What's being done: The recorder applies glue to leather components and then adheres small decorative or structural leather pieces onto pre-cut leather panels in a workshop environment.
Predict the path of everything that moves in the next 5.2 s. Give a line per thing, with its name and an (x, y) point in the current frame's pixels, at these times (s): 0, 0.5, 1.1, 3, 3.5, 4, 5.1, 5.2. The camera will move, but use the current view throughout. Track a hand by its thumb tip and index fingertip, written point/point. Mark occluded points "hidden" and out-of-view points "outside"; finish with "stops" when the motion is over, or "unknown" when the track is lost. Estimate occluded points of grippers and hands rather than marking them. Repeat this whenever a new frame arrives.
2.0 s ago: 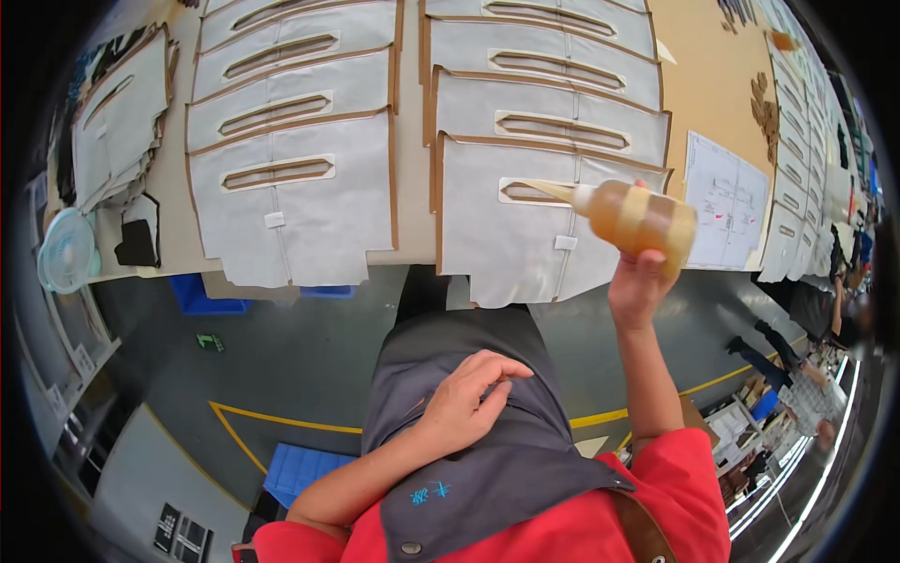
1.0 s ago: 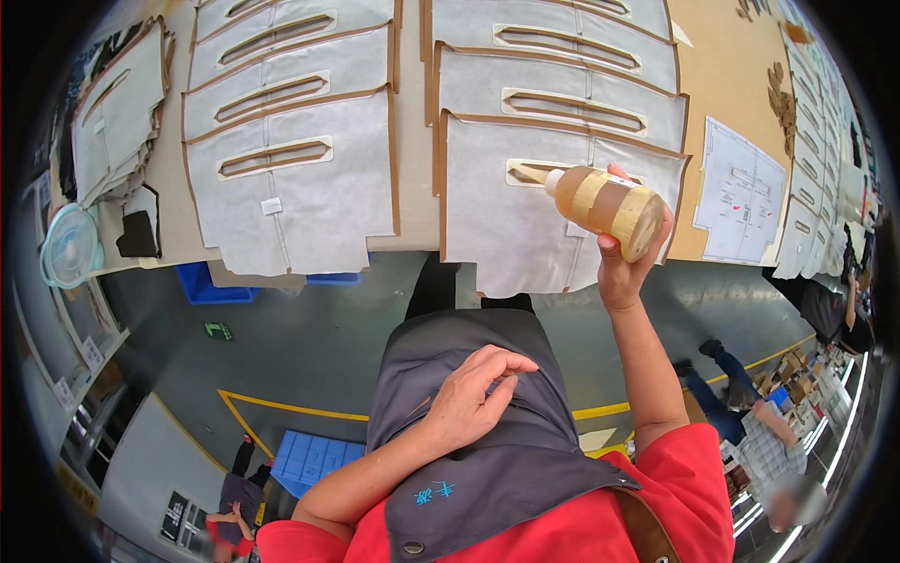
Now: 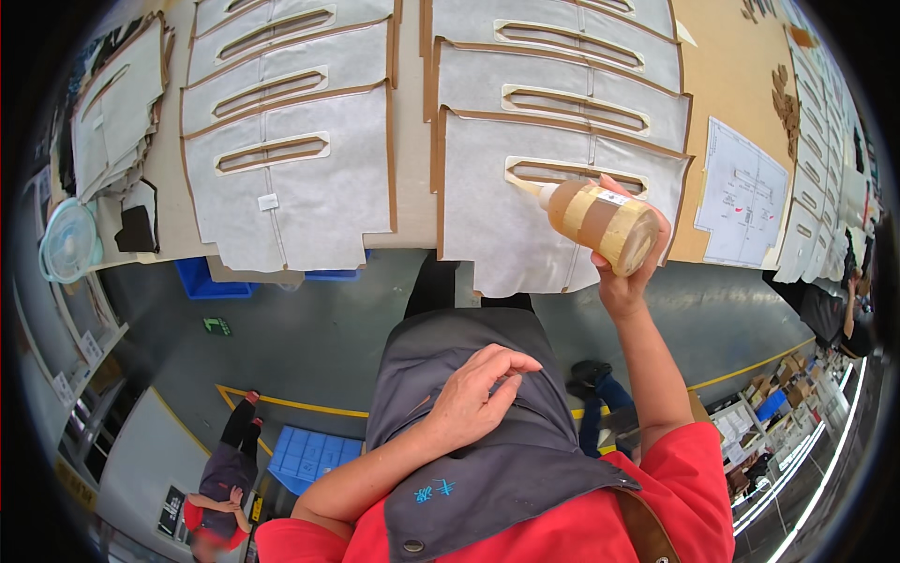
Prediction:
amber glue squeeze bottle: (600, 221) (657, 144) (495, 116) (405, 140) (409, 133) (530, 52) (408, 40) (413, 41)
right hand: (581, 258)/(636, 203) (695, 177)/(688, 130) (525, 155)/(539, 72) (396, 174)/(444, 102) (398, 167)/(450, 95) (578, 61)/(515, 30) (397, 58)/(454, 9) (405, 54)/(457, 11)

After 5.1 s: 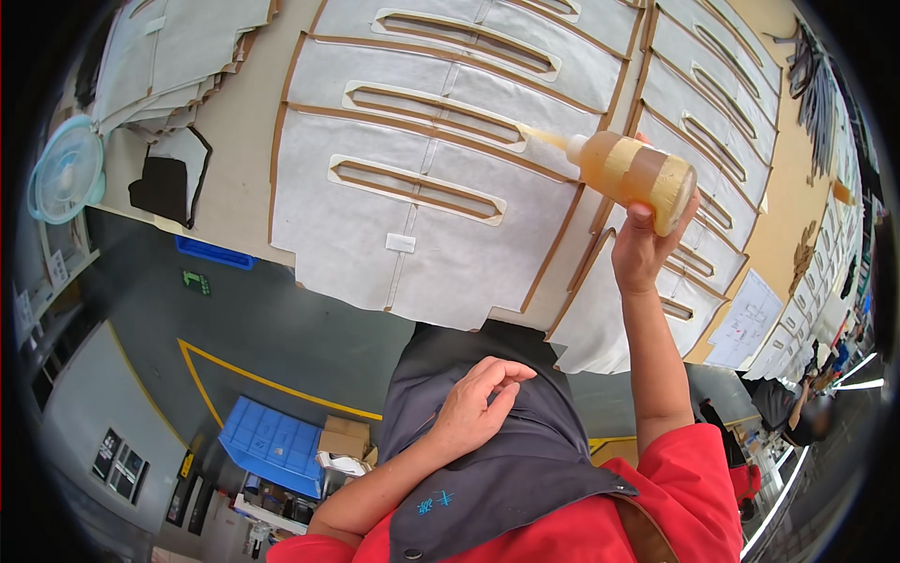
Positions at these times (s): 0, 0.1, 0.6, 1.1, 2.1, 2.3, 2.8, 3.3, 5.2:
amber glue squeeze bottle: (633, 173) (634, 175) (629, 185) (625, 185) (668, 111) (659, 104) (663, 118) (648, 119) (672, 52)
left hand: (514, 386)/(528, 373) (514, 387)/(528, 372) (518, 387)/(530, 371) (516, 385)/(528, 371) (260, 92)/(270, 77) (255, 94)/(263, 79) (247, 97)/(255, 82) (247, 97)/(256, 81) (245, 105)/(248, 87)
right hand: (635, 203)/(671, 162) (642, 205)/(670, 163) (638, 215)/(664, 169) (626, 223)/(664, 171) (684, 136)/(705, 110) (666, 128)/(693, 104) (677, 143)/(695, 117) (658, 146)/(683, 114) (681, 66)/(704, 60)

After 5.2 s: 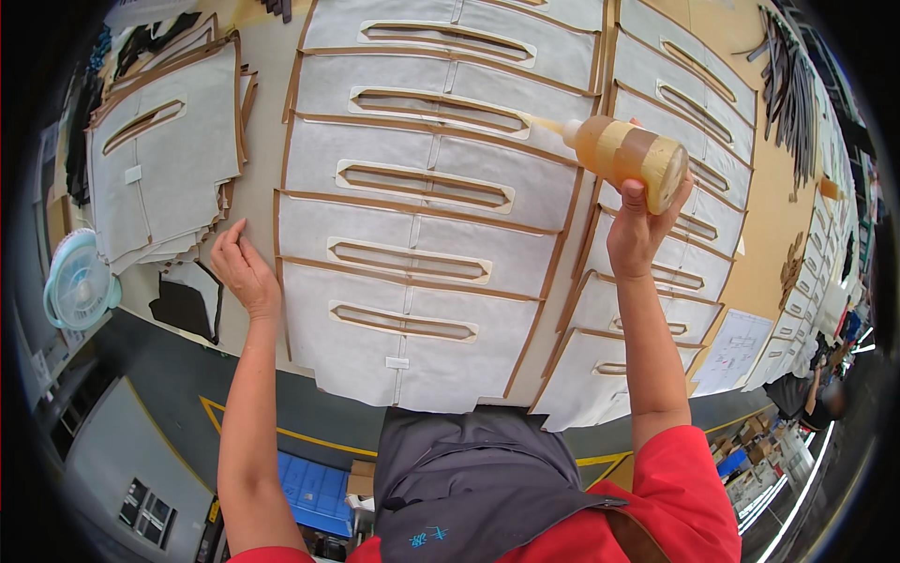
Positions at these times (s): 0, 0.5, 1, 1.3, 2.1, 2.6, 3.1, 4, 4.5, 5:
amber glue squeeze bottle: (627, 155) (632, 165) (631, 174) (642, 172) (635, 75) (630, 75) (637, 88) (635, 97) (731, 78) (650, 25)
right hand: (633, 180)/(663, 149) (642, 192)/(664, 157) (638, 199)/(664, 162) (667, 194)/(671, 159) (650, 87)/(663, 76) (641, 87)/(661, 78) (652, 101)/(665, 87) (661, 112)/(667, 94) (769, 106)/(740, 71) (665, 28)/(677, 29)

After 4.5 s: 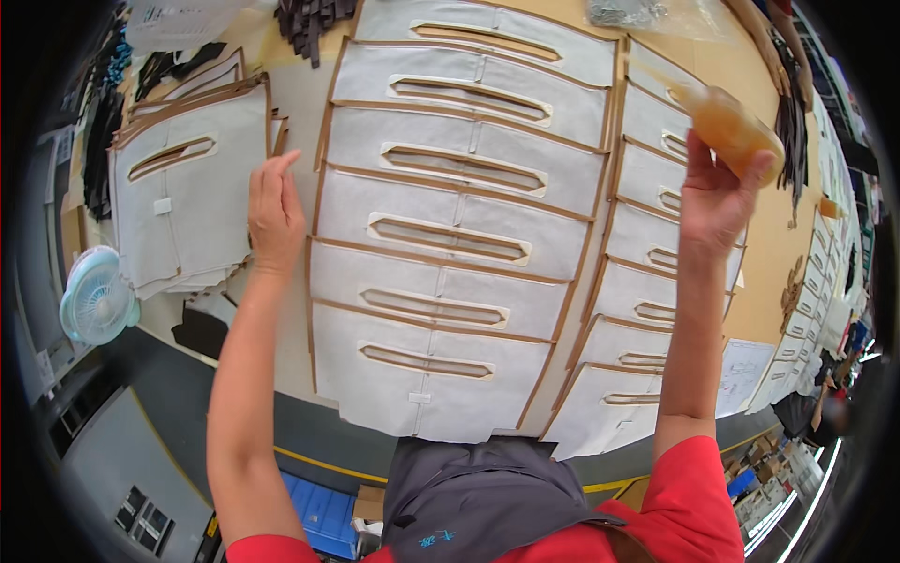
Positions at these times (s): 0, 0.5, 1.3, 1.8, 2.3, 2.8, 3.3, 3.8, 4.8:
amber glue squeeze bottle: (731, 129) (658, 80) (645, 72) (650, 83) (651, 90) (687, 99) (634, 20) (501, 4) (498, 9)
left hand: (283, 179)/(291, 155) (286, 164)/(297, 141) (286, 167)/(298, 144) (286, 165)/(297, 144) (285, 165)/(297, 144) (285, 173)/(299, 144) (293, 174)/(304, 145) stops
right hand: (765, 157)/(740, 120) (672, 86)/(682, 81) (650, 77)/(672, 74) (660, 88)/(675, 85) (660, 94)/(673, 87) (723, 112)/(696, 88) (680, 31)/(649, 7) (498, 1)/outside (506, 3)/(524, 4)

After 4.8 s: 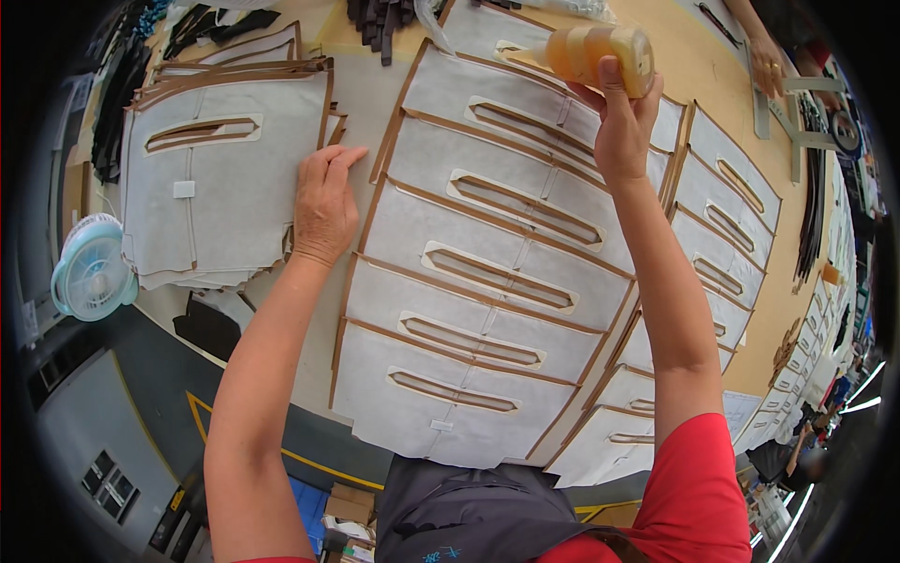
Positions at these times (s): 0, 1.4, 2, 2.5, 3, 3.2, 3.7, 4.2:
amber glue squeeze bottle: (598, 56) (740, 88) (578, 106) (579, 108) (570, 115) (577, 123) (570, 121) (620, 106)
right hand: (614, 57)/(619, 56) (765, 125)/(726, 76) (572, 123)/(614, 91) (577, 122)/(615, 94) (574, 131)/(604, 101) (575, 140)/(608, 105) (566, 134)/(603, 99) (655, 116)/(656, 91)

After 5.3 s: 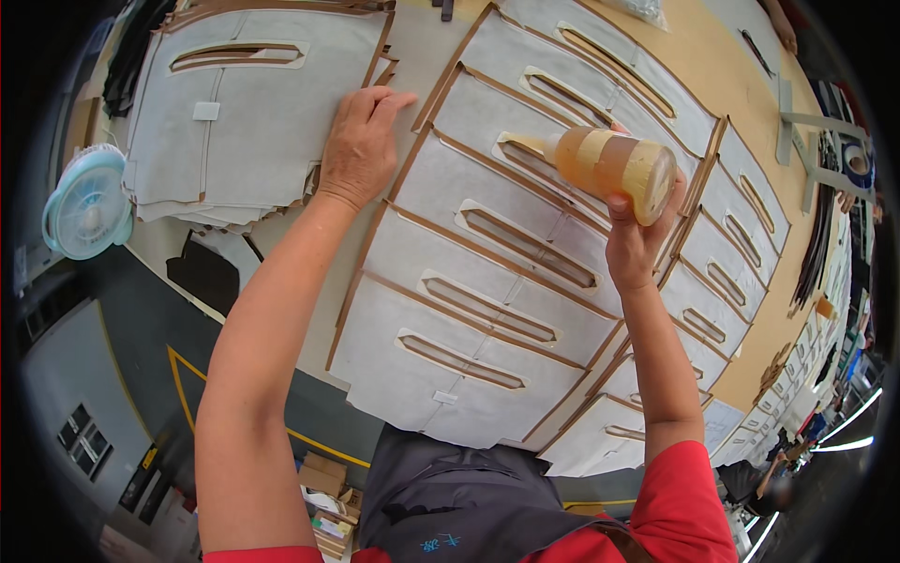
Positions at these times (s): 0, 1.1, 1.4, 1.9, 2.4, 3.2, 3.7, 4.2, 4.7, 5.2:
amber glue squeeze bottle: (612, 166) (609, 167) (685, 139) (600, 243) (574, 245) (569, 261) (559, 255) (722, 222) (571, 312) (532, 315)
left hand: (382, 118)/(410, 94) (383, 117)/(411, 93) (384, 117)/(412, 93) (385, 114)/(412, 94) (382, 116)/(413, 93) (383, 116)/(412, 93) (383, 114)/(414, 92) (395, 113)/(412, 94) (324, 235)/(336, 218) (322, 231)/(327, 212)
right hand: (607, 191)/(651, 154) (594, 192)/(644, 150) (720, 171)/(695, 129) (614, 289)/(647, 211) (550, 292)/(617, 221) (545, 304)/(606, 234) (534, 295)/(597, 227) (753, 272)/(737, 210) (585, 359)/(622, 272) (511, 354)/(571, 288)

